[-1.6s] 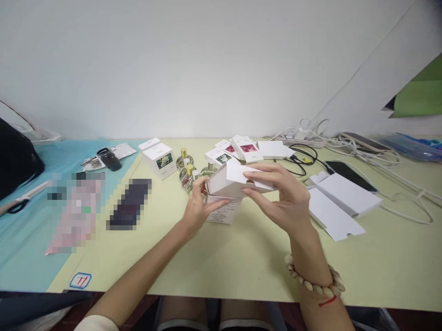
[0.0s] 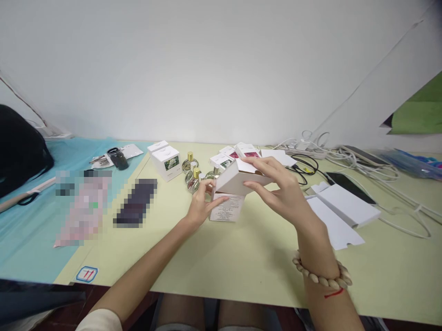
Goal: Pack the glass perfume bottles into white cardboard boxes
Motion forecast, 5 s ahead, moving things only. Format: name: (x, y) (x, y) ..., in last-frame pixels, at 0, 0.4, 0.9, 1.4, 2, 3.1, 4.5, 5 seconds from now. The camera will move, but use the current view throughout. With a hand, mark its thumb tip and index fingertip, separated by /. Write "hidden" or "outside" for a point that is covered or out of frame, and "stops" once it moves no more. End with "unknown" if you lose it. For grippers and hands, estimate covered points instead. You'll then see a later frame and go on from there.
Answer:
white perfume box with light green flower picture: (227, 205) (229, 207) (229, 209) (238, 212) (239, 214) (238, 214) (234, 205) (239, 207)
white cardboard insert sleeve: (240, 177) (247, 179) (250, 182) (251, 189) (253, 189) (248, 190) (240, 190) (238, 189)
left hand: (227, 200)/(216, 188) (229, 200)/(219, 185) (232, 205)/(224, 187) (236, 212)/(227, 193) (236, 213)/(228, 191) (234, 210)/(226, 193) (228, 204)/(223, 187) (227, 207)/(230, 194)
right hand: (250, 181)/(244, 159) (257, 181)/(253, 157) (259, 191)/(252, 160) (257, 198)/(250, 181) (263, 196)/(256, 178) (262, 192)/(251, 186) (244, 189)/(240, 183) (232, 193)/(240, 195)

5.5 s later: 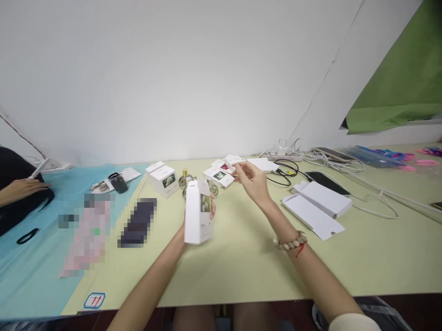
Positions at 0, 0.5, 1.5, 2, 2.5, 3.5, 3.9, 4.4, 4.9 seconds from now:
white perfume box with light green flower picture: (198, 212) (208, 222) (229, 219) (221, 220) (222, 211) (224, 212) (222, 212) (222, 210) (222, 208)
round glass perfume bottle: (212, 189) (212, 189) (223, 188) (229, 188) (242, 180) (224, 194) stops
left hand: (195, 191)/(214, 200) (216, 197)/(236, 228) (220, 204)/(219, 204) (216, 201)/(215, 206) (216, 203)/(215, 207) (218, 208)/(213, 199) (216, 204)/(217, 192) (217, 204)/(218, 196) (216, 202)/(221, 197)
right hand: (234, 169)/(231, 168) (220, 200)/(221, 184) unknown

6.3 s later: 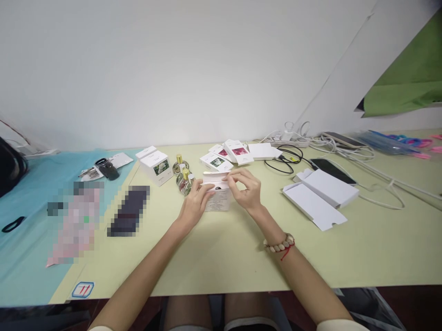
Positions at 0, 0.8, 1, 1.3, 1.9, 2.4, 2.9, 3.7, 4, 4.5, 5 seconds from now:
white perfume box with light green flower picture: (218, 196) (217, 198) (217, 199) (216, 197) (218, 196) (216, 207) (146, 177) (162, 176) (162, 173) stops
left hand: (211, 194)/(213, 186) (209, 194)/(214, 192) (210, 194)/(214, 193) (212, 195)/(215, 193) (221, 205)/(211, 184) (215, 193)/(211, 183) (137, 170)/(120, 172) (166, 183)/(151, 170) (162, 181)/(151, 171) (187, 181)/(175, 173) (193, 189)/(189, 185)
right hand: (228, 180)/(225, 185) (222, 184)/(214, 182) (222, 189)/(213, 184) (224, 191)/(214, 186) (220, 198)/(210, 190) (242, 177)/(229, 176) (244, 174)/(234, 174) (228, 179)/(224, 182) (224, 186)/(225, 175) (221, 189)/(222, 175) (230, 184)/(231, 178)

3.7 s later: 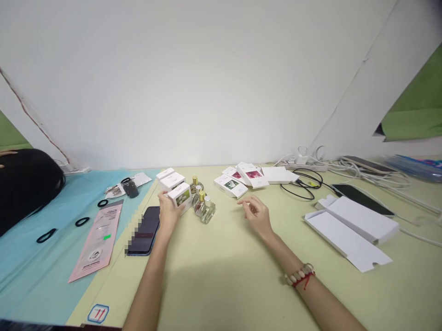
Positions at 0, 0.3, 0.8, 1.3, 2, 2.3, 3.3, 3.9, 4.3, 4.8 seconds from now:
white cardboard insert sleeve: (347, 239) (347, 239) (347, 239) (347, 239) (326, 232) (263, 215) (235, 210) (234, 217) (231, 222) (232, 218)
left hand: (182, 203)/(169, 190) (179, 201)/(169, 191) (204, 203)/(193, 194) (208, 211)/(205, 207) (214, 212)/(214, 210) (227, 225)/(232, 224) (228, 214)/(231, 221) (219, 208)/(225, 201) (215, 208)/(223, 206) (215, 207)/(220, 218)
right hand: (244, 203)/(239, 205) (239, 209)/(239, 198) (236, 212)/(236, 197) (245, 208)/(246, 201) (262, 210)/(264, 207) (239, 209)/(239, 191) (244, 195)/(240, 195) (248, 196)/(230, 198) (239, 202)/(239, 187) (238, 201)/(236, 197)

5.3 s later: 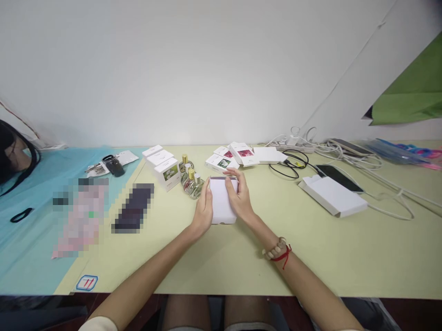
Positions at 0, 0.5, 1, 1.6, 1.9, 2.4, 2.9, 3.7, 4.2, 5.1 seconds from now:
white cardboard insert sleeve: (222, 200) (221, 191) (212, 186) (219, 175) (207, 183) (219, 192) (219, 193) (242, 187) (260, 175) (262, 175)
white perfume box with dark green flower picture: (222, 163) (222, 163) (222, 163) (222, 163) (222, 163) (222, 163) (222, 163) (222, 163) (222, 163) (238, 205)
left hand: (211, 189)/(213, 179) (204, 183)/(214, 178) (218, 191)/(213, 188) (212, 188)/(199, 172) (219, 193)/(212, 179) (217, 198)/(215, 187) (229, 210)/(207, 180) (242, 214)/(218, 182) (247, 201)/(233, 170) (231, 213)/(236, 197)
right hand: (229, 180)/(227, 171) (233, 177)/(229, 172) (236, 174)/(231, 168) (233, 178)/(224, 183) (221, 194)/(211, 187) (229, 179)/(225, 181) (225, 182)/(222, 187) (230, 183)/(227, 177) (246, 172)/(246, 166) (266, 166)/(259, 163)

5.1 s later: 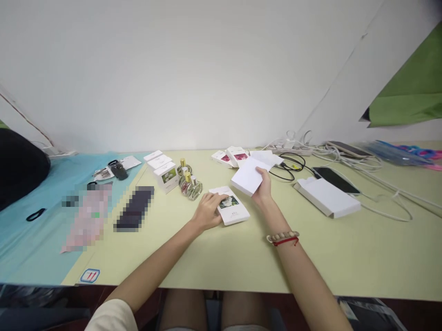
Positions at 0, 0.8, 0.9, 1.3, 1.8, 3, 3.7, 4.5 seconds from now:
white cardboard insert sleeve: (249, 176) (237, 166) (229, 168) (224, 169) (226, 167) (217, 185) hidden (230, 209)
white perfume box with dark green flower picture: (229, 205) (219, 205) (218, 204) (218, 204) (218, 199) (217, 194) (192, 198) (228, 216)
left hand: (224, 213)/(229, 198) (210, 186)/(211, 189) (208, 185)/(210, 185) (220, 197)/(203, 181) (220, 199)/(216, 190) (216, 199)/(211, 184) (190, 178)/(208, 184) (228, 217)/(220, 217)
right hand: (256, 168)/(251, 165) (254, 163)/(239, 164) (248, 163)/(236, 165) (238, 167)/(236, 166) (239, 169)/(239, 165) (225, 182)/(224, 180) (239, 175)/(235, 172) (230, 179)/(230, 176)

